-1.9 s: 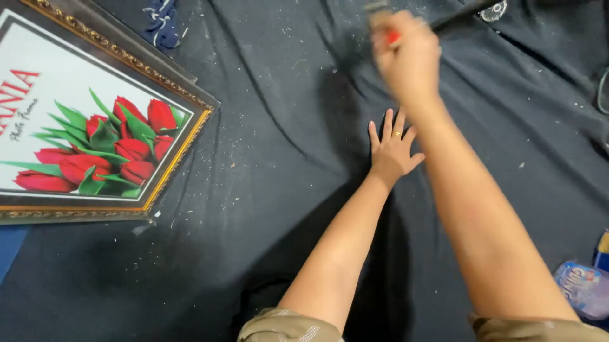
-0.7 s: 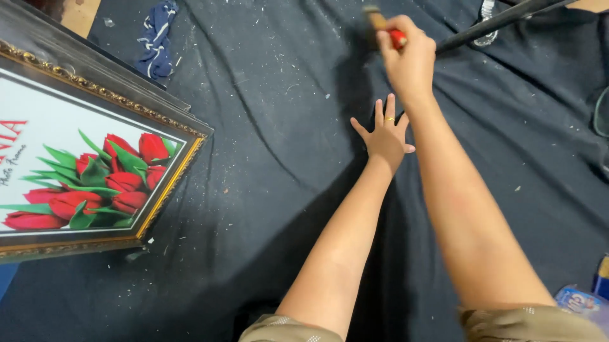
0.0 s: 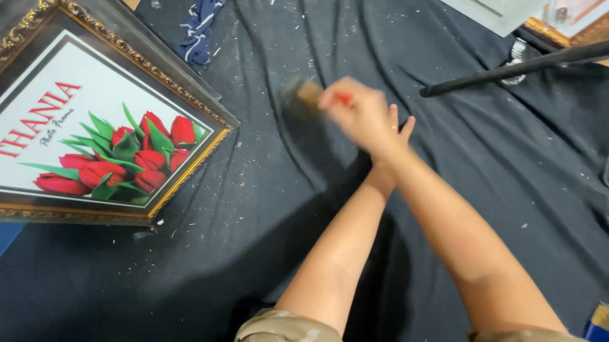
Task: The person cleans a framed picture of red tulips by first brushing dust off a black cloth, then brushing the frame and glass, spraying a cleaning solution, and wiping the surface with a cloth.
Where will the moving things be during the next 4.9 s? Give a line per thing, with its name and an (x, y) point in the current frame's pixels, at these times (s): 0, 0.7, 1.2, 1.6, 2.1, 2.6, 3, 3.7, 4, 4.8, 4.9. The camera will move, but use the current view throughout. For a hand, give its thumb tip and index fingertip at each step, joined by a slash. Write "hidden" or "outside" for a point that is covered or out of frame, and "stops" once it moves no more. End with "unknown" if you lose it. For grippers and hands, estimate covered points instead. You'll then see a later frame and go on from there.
wooden paintbrush with red tip: (314, 94) (341, 55) (353, 35) (332, 8) (459, 11) (335, 31) (267, 113) (319, 115) (339, 129) (255, 234) (276, 211)
left hand: (415, 141)/(411, 117) (405, 146)/(418, 117) (385, 126)/(402, 106) (387, 128)/(391, 99) (377, 144)/(407, 101) (382, 143)/(403, 108) (390, 148)/(394, 107) (370, 227)/(364, 209) (366, 247)/(358, 212) (382, 275)/(382, 238) (378, 266)/(381, 238)
right hand: (329, 98)/(328, 97) (336, 75)/(333, 79) (343, 57)/(339, 50) (324, 27)/(322, 22) (449, 6)/(449, 7) (349, 33)/(349, 27) (281, 106)/(278, 100) (311, 132)/(311, 126) (335, 146)/(334, 144) (277, 243)/(275, 235) (296, 220)/(297, 217)

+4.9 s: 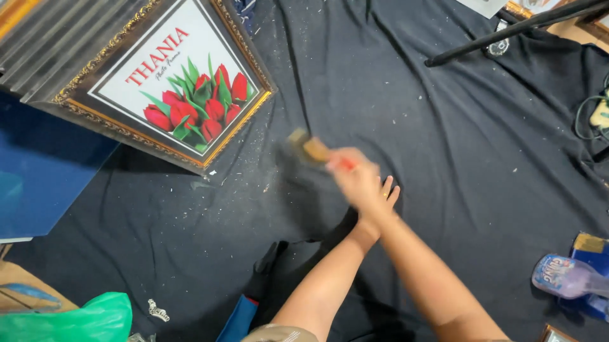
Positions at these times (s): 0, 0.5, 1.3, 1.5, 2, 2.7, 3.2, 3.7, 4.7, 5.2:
wooden paintbrush with red tip: (319, 151) (345, 120) (231, 168) (270, 121) (217, 184) (254, 150) (215, 208) (228, 213) (229, 241) (222, 246)
left hand: (396, 214)/(397, 190) (398, 215)/(399, 188) (357, 211)/(357, 186) (353, 207)/(354, 183) (357, 209)/(356, 184) (361, 213)/(360, 188) (349, 228)/(345, 202) (333, 228)/(323, 207) (279, 292)/(282, 271) (273, 294)/(275, 283)
right hand: (335, 158)/(336, 155) (361, 127)/(361, 127) (251, 170)/(249, 166) (268, 143)/(263, 139) (239, 192)/(240, 195) (264, 170)/(254, 167) (230, 213)/(227, 209) (233, 209)/(234, 205) (235, 233)/(240, 228) (219, 257)/(227, 252)

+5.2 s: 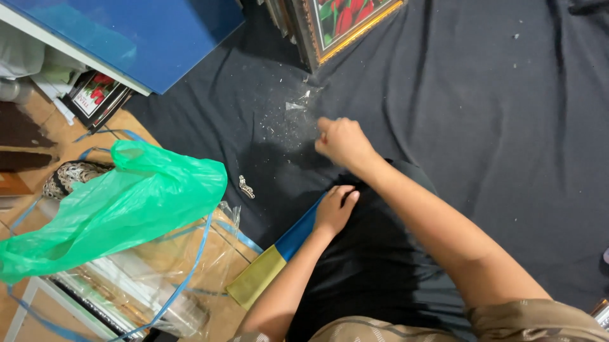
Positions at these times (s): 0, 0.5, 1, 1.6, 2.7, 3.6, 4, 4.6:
wooden paintbrush with red tip: (322, 139) (287, 160) (325, 118) (297, 102) (280, 105) (248, 154) (255, 145) (272, 138)
left hand: (358, 194)/(354, 190) (318, 192)/(318, 196) (366, 160)/(364, 147) (367, 157)/(368, 141) (372, 152)/(368, 122) (349, 188)/(343, 179) (336, 182)/(332, 170) (329, 170)/(321, 150)
right hand: (316, 148)/(325, 145) (284, 160)/(293, 155) (326, 115)/(332, 110) (301, 91)/(305, 86) (279, 107)/(284, 100) (236, 156)/(256, 147) (241, 142)/(261, 131) (247, 135)/(258, 122)

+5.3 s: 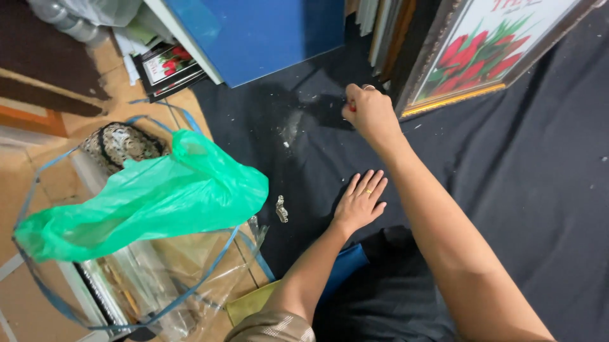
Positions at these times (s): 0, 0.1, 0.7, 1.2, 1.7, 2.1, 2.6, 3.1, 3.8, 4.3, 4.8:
wooden paintbrush with red tip: (351, 106) (345, 108) (376, 125) (378, 149) (389, 176) (399, 216) outside outside outside outside outside
left hand: (385, 203)/(386, 180) (385, 203)/(384, 181) (384, 203)/(381, 187) (383, 229)/(382, 224) (392, 241)/(385, 238) (396, 237)/(390, 236) outside outside (508, 332)/(511, 327) outside (486, 318)/(481, 315)
right hand: (346, 111)/(351, 106) (343, 115)/(347, 111) (386, 140)/(389, 127) (394, 162)/(394, 156) (396, 198)/(400, 196) (408, 239)/(409, 234) outside outside outside outside outside

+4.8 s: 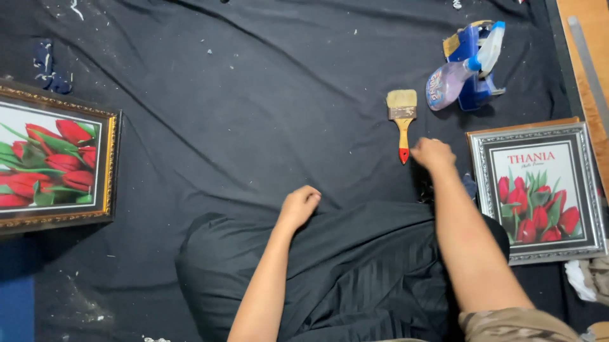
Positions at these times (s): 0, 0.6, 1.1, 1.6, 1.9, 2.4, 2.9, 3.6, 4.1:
navy rag with white stripes: (468, 185) (404, 139) (383, 146) (382, 145) (382, 145) (382, 145) (382, 145) (382, 145) (396, 155)
small stack of gold-trimmed tulip picture frames: (36, 157) (36, 157) (36, 157) (36, 157) (24, 152) (34, 155) (75, 136) (290, 136) (293, 143)
left hand: (316, 194)/(319, 193) (298, 185)/(300, 184) (291, 179)/(293, 178) (37, 196)/(38, 189) outside outside outside (210, 180)/(229, 170) (214, 182)/(236, 172)
right hand: (414, 151)/(421, 150) (420, 136)/(422, 130) (351, 162)/(350, 146) (242, 175)/(236, 168) (197, 201)/(194, 199) (233, 205)/(232, 204) (290, 193)/(289, 191) (360, 156)/(358, 154) (397, 136)/(392, 138)

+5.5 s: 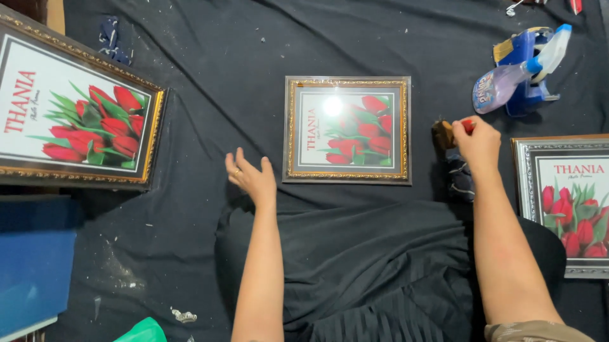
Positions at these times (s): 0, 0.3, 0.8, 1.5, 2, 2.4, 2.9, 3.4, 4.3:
wooden paintbrush with red tip: (451, 131) (465, 83) (445, 72) (303, 14) (270, 1) outside (206, 19) (225, 3) (186, 80)
left hand: (262, 162)/(239, 150) (275, 136)/(278, 141) (278, 141)/(267, 126) (275, 135)/(266, 124) stops
right hand: (458, 122)/(459, 127) (478, 72)/(477, 78) (459, 41)/(462, 50) (304, 1)/(309, 7) outside outside (222, 13)/(219, 4) (217, 19)/(217, 14) (172, 64)/(174, 68)

